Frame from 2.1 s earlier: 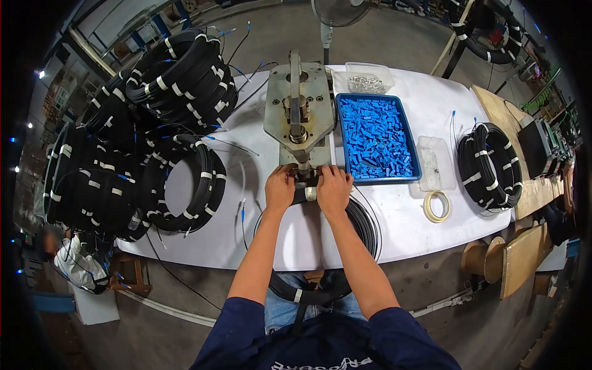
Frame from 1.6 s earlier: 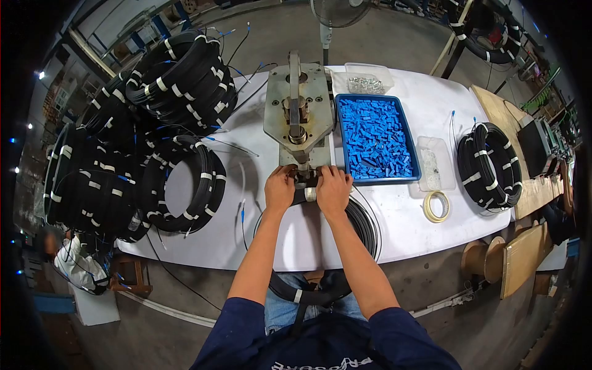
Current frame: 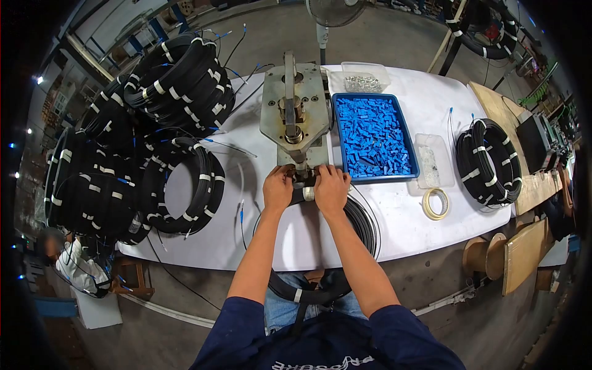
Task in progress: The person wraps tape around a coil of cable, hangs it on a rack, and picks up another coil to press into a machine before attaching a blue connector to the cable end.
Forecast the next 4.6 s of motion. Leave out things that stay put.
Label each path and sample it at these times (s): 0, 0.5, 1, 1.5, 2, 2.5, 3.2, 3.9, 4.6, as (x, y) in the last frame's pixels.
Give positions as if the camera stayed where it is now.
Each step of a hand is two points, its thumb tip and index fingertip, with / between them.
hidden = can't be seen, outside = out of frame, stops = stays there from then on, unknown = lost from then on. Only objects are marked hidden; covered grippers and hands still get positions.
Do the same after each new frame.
black cable coil: (313, 245) (317, 247) (326, 255) (327, 253) (332, 247) (332, 241) (333, 240) (334, 240) (330, 247)
left hand: (288, 176)/(290, 166) (291, 173)/(289, 168) (306, 192)/(307, 188) (353, 193)/(352, 184) (359, 175)/(360, 170) (357, 174)/(359, 170) (352, 170)/(357, 170) (355, 166)/(359, 163) (350, 161)/(352, 157)
right hand: (319, 176)/(321, 168) (319, 177)/(317, 171) (334, 183)/(332, 178) (363, 176)/(359, 175) (363, 172)/(363, 169) (366, 166)/(364, 169) (373, 164)/(373, 159) (359, 160)/(362, 164) (366, 171)/(365, 168)

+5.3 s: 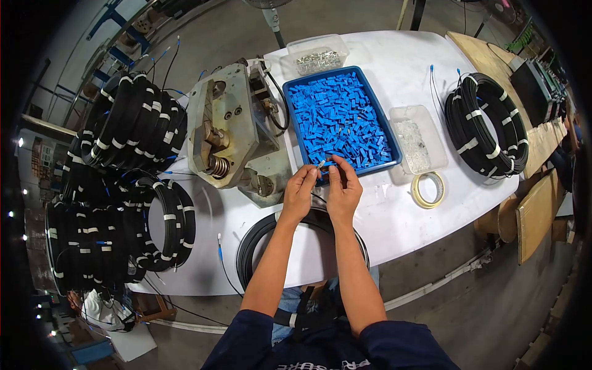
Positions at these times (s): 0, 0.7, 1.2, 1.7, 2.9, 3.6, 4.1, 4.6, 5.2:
small blue connector: (328, 164) (319, 175) (320, 173) (319, 173) (318, 176) (327, 176) (326, 175) (324, 173) (322, 172)
right hand: (331, 169)/(332, 158) (321, 179)/(329, 168) (323, 178)/(328, 170) (322, 178)/(327, 171) (318, 181)/(333, 169) (328, 181)/(339, 173) (330, 179)/(334, 172) (328, 178)/(332, 170) (324, 176)/(327, 168)

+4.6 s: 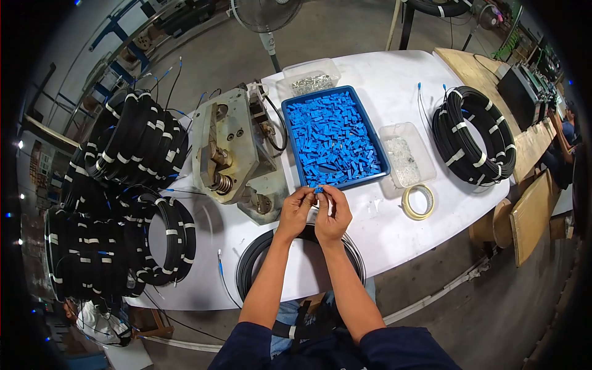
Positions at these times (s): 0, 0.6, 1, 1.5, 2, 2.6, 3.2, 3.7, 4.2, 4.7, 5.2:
right hand: (322, 195)/(326, 186) (319, 192)/(321, 185) (316, 193)/(319, 185) (318, 192)/(318, 186) (317, 191)/(318, 186) (323, 190)/(323, 178) (320, 188)/(319, 187) (317, 190)/(315, 188) (331, 184)/(327, 180) (326, 183)/(321, 175) (323, 187)/(324, 177)

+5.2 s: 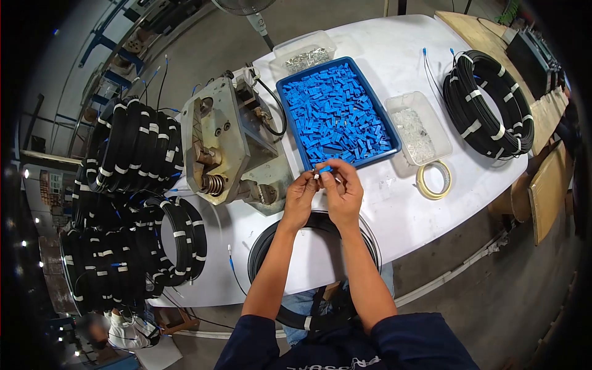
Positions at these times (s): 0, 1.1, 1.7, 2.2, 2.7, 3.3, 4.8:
small blue connector: (325, 170) (324, 172) (322, 171) (319, 175) (318, 175) (315, 172) (313, 178)
right hand: (325, 174)/(326, 162) (325, 174)/(324, 165) (325, 172)/(324, 161) (317, 177)/(317, 169) (316, 176)/(314, 170) (313, 175)/(312, 167) (314, 181)/(313, 171)

